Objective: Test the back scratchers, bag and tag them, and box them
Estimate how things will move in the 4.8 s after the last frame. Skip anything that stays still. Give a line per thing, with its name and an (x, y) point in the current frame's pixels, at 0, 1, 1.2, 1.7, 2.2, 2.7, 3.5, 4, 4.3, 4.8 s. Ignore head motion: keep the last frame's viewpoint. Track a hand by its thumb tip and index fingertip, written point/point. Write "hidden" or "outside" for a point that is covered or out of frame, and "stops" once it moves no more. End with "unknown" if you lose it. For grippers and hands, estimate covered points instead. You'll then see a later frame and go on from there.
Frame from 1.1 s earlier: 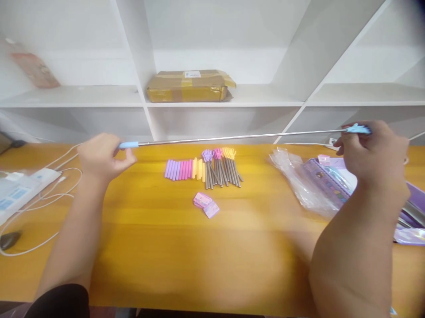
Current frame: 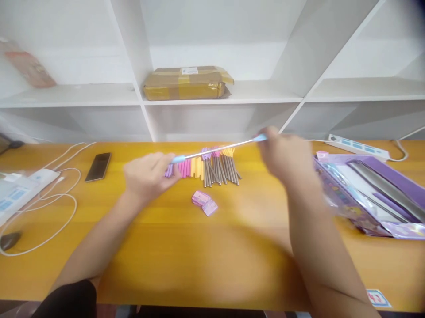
blue telescopic back scratcher: (214, 150) (219, 162) (207, 156) (194, 157) (209, 144) (238, 130) (228, 125) (227, 124) (228, 123) (206, 143)
left hand: (169, 164)/(170, 161) (193, 167)/(197, 166) (178, 161)/(183, 159) (161, 162)/(158, 167) (154, 156)/(144, 161) (107, 143)/(96, 147) (106, 138)/(97, 145) (107, 139)/(101, 142) (105, 136)/(102, 140) (180, 152)/(181, 156)
right hand: (263, 142)/(262, 139) (274, 166)/(260, 176) (263, 160)/(254, 168) (242, 165)/(232, 158) (274, 143)/(264, 139) (386, 130)/(369, 112) (356, 131)/(341, 121) (356, 130)/(339, 121) (354, 129)/(340, 121) (233, 136)/(232, 133)

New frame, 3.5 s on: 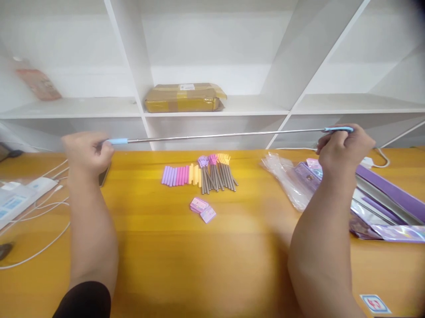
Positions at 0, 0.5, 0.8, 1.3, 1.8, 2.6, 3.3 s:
blue telescopic back scratcher: (222, 135) (222, 134) (222, 133) (203, 151) (205, 150) (196, 156) (197, 151)
left hand: (110, 146)/(101, 153) (111, 146)/(105, 150) (109, 144)/(106, 147) (178, 159)/(180, 163) (179, 162)/(186, 160) (188, 162)/(181, 158) (183, 156)/(175, 154)
right hand: (337, 141)/(323, 132) (337, 141)/(322, 132) (334, 139)/(322, 132) (228, 145)/(226, 143) (230, 146)/(226, 145) (228, 156)/(230, 163) (232, 154)/(235, 163)

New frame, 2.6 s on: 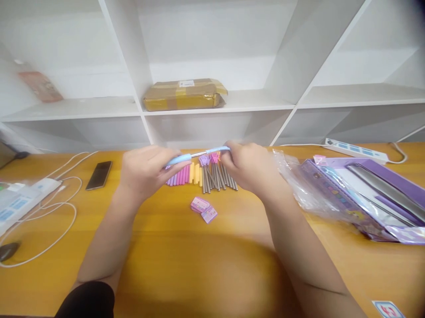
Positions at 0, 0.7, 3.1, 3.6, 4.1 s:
blue telescopic back scratcher: (195, 155) (195, 150) (225, 131) (223, 132) (190, 148)
right hand: (229, 154)/(231, 162) (232, 152)/(236, 162) (359, 132)/(338, 134) (338, 131)/(323, 132) (218, 146)/(217, 151)

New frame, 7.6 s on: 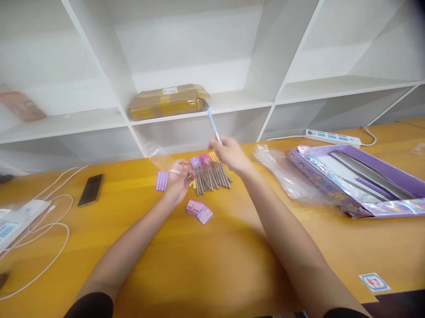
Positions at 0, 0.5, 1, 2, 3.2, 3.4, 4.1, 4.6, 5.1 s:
blue telescopic back scratcher: (218, 139) (192, 166) (201, 151) (188, 163) (165, 151) (169, 151) (159, 156) (151, 152) (160, 142)
clear plastic bag: (169, 168) (146, 155) (180, 162) (155, 158) (155, 143) (157, 145) (140, 152) (139, 144) (152, 131)
left hand: (187, 166)/(186, 165) (157, 166)/(170, 170) (190, 162)/(188, 159) (154, 145)/(157, 151) (170, 151)/(172, 151) (180, 155)/(180, 152) (167, 149)/(179, 157) (184, 156)/(190, 166) (178, 157)/(181, 163)
right hand: (207, 136)/(211, 148) (191, 188)/(185, 172) (195, 163)/(196, 155) (191, 165)/(193, 175) (190, 166)/(200, 176) (190, 163)/(199, 175) (192, 166)/(196, 165) (185, 172)/(193, 163) (188, 175)/(193, 176)

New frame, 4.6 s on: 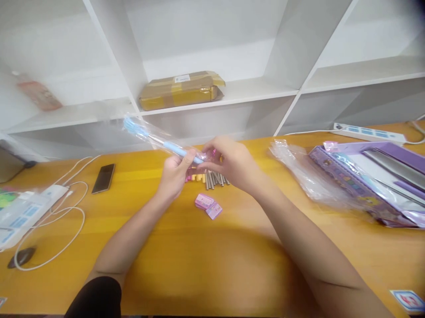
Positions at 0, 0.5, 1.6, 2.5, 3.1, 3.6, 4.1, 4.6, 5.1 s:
blue telescopic back scratcher: (162, 142) (171, 132) (184, 137) (182, 135) (184, 135) (182, 133) (184, 135) (182, 133) (190, 137)
clear plastic bag: (149, 133) (163, 120) (179, 130) (175, 127) (175, 127) (174, 121) (175, 121) (173, 118) (184, 125)
left hand: (196, 148)/(201, 159) (189, 148)/(192, 155) (198, 154)/(199, 154) (197, 154)/(201, 154) (202, 166)/(200, 154) (202, 169)/(203, 154) (200, 174)/(204, 153) (197, 172)/(202, 151) (202, 171)/(203, 156)
right hand: (197, 165)/(205, 156) (199, 169)/(204, 169) (206, 163)/(206, 167) (204, 162)/(203, 159) (206, 155)/(207, 149) (200, 167)/(208, 174) (200, 165)/(208, 181) (205, 161)/(209, 177) (200, 169)/(206, 180)

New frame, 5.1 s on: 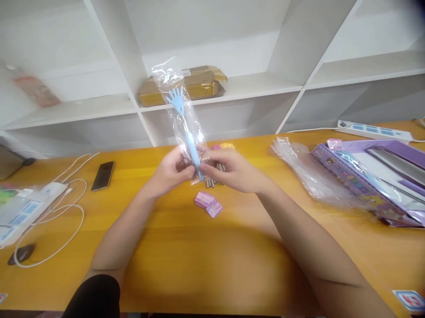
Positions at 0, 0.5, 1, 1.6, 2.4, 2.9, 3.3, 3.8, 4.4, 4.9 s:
blue telescopic back scratcher: (188, 133) (194, 138) (194, 139) (194, 135) (192, 138) (187, 136) (189, 134) (186, 140) (187, 171) (183, 170)
clear plastic bag: (182, 121) (189, 123) (189, 115) (190, 119) (191, 123) (185, 123) (188, 123) (181, 128) (187, 157) (181, 154)
left hand: (200, 169)/(202, 153) (209, 179)/(207, 162) (210, 203)/(213, 178) (209, 206)/(212, 181) (206, 202)/(211, 185) (201, 200)/(207, 184) (203, 201)/(208, 183) (197, 174)/(201, 167) (186, 144)/(180, 154) (179, 141)/(178, 142)
right hand: (198, 167)/(205, 178) (202, 180)/(216, 184) (213, 203)/(230, 205) (214, 203)/(228, 213) (214, 204)/(228, 213) (214, 202)/(228, 212) (217, 200)/(228, 210) (194, 176)/(207, 197) (198, 193)/(212, 195) (215, 216)/(221, 201)

